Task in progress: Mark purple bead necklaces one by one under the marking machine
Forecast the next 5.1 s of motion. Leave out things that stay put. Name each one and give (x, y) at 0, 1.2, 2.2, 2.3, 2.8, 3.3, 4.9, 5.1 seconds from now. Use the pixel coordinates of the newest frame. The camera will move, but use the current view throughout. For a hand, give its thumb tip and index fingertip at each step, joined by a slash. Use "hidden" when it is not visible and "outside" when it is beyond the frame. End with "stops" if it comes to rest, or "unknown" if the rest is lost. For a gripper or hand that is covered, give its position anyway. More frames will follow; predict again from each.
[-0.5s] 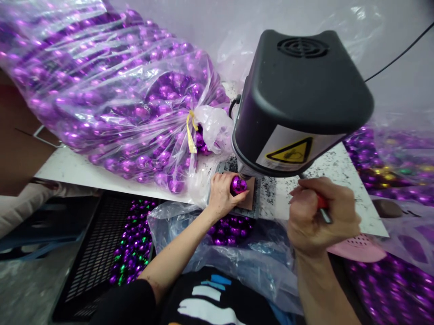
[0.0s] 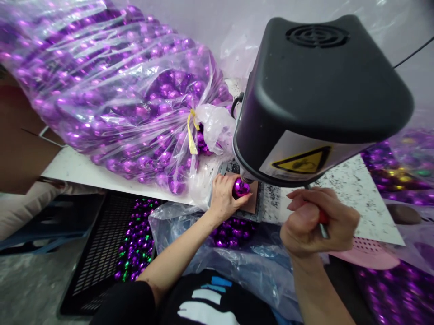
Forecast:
press lever with red grip: (322, 222) (398, 113) (394, 117) (397, 116) (395, 118) (394, 119) hidden hidden
shiny purple bead ball: (241, 187) (235, 222) hidden hidden hidden hidden hidden hidden
shiny purple bead ball: hidden hidden hidden hidden (207, 186) (208, 195) (213, 204) (213, 204)
left hand: (249, 193)/(241, 180) (242, 230)/(238, 204) (200, 178)/(199, 166) (206, 173)/(208, 162) (205, 195)/(210, 173) (199, 190)/(216, 190) (204, 199)/(215, 197) (204, 202)/(214, 199)
right hand: (296, 203)/(292, 197) (383, 95)/(340, 136) (379, 98)/(337, 141) (378, 98)/(338, 140) (372, 95)/(332, 137) (375, 99)/(332, 138) (389, 122)/(342, 139) (391, 122)/(347, 142)

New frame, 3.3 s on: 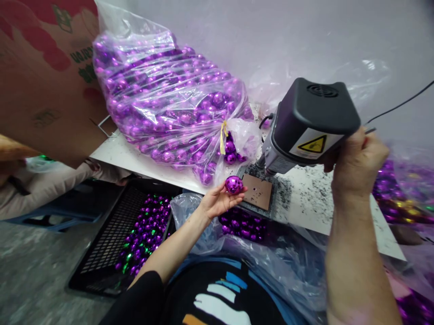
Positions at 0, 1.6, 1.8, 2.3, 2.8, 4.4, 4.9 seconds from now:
shiny purple bead ball: (234, 185) (235, 195) (235, 195) (246, 193) (243, 180) (260, 183) (261, 184)
left hand: (227, 180)/(241, 183) (228, 190)/(237, 191) (229, 192)/(236, 192) (247, 196)/(245, 182) (240, 174)/(245, 178) (269, 187)/(262, 177) (269, 190)/(264, 179)
right hand: (355, 119)/(336, 144) (358, 127)/(343, 145) (359, 127)/(346, 147) (356, 124)/(337, 146) (353, 121)/(342, 146) unknown

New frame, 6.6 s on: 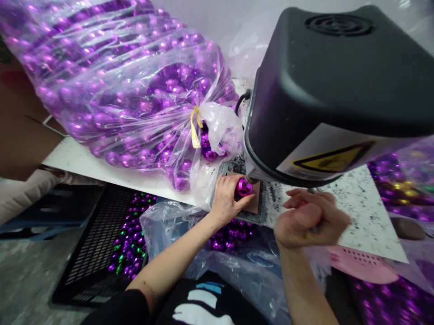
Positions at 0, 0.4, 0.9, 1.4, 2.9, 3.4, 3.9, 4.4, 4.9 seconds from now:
press lever with red grip: (315, 226) (412, 186) (408, 119) (406, 117) hidden (403, 120) (405, 123) (407, 121) (409, 120)
shiny purple bead ball: hidden hidden hidden hidden (191, 169) (205, 157) (196, 178) (197, 192) (217, 199)
left hand: (251, 193)/(244, 179) (252, 194)/(243, 178) (231, 198)/(228, 180) (222, 168)/(215, 156) (115, 207)/(113, 200) (211, 159)/(211, 151) (194, 169)/(207, 164) (202, 188)/(205, 176) (228, 205)/(220, 183)
right hand: (294, 199)/(287, 192) (373, 159)/(338, 162) (386, 92)/(354, 132) (383, 91)/(349, 130) (407, 83)/(354, 132) (388, 88)/(356, 134) (390, 90)/(352, 136) (420, 80)/(358, 137) (401, 83)/(360, 131)

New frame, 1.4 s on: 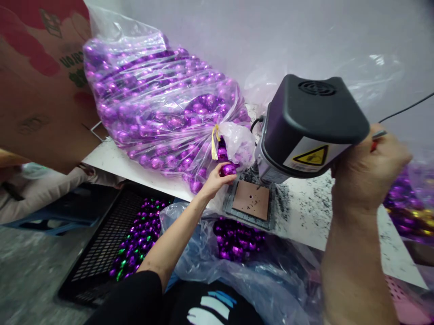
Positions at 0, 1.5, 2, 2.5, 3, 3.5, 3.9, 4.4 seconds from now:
shiny purple bead ball: hidden (216, 169) (224, 164) (218, 178) (220, 188) (235, 197) (245, 192) (255, 194)
left hand: (237, 175)/(231, 164) (146, 198)/(143, 193) (227, 167)/(227, 160) (213, 173)/(225, 170) (222, 188)/(222, 180) (243, 206)/(235, 187) (248, 195)/(244, 184) (259, 201)/(254, 186)
right hand: (356, 122)/(342, 147) (364, 118)/(345, 148) (356, 120)/(346, 150) (356, 122)/(344, 151) (373, 117)/(350, 152) (360, 118)/(349, 147) (359, 119)/(342, 143) unknown

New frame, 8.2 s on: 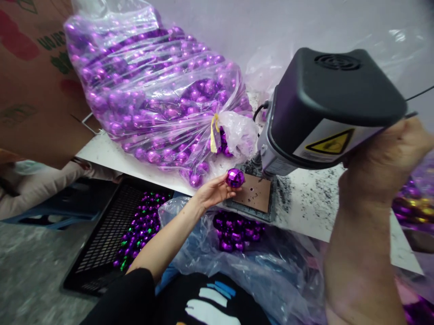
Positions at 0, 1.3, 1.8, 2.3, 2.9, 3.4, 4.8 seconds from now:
press lever with red grip: (410, 116) hidden hidden hidden (410, 117) (409, 114) (350, 202)
shiny purple bead ball: hidden hidden hidden (228, 163) (236, 179) (245, 183) (256, 187)
left hand: (229, 173)/(239, 176) (155, 207)/(149, 196) (210, 172)/(204, 170) (228, 178)/(234, 168) (231, 173)/(239, 170) (250, 188)/(244, 173) (263, 191)/(256, 180)

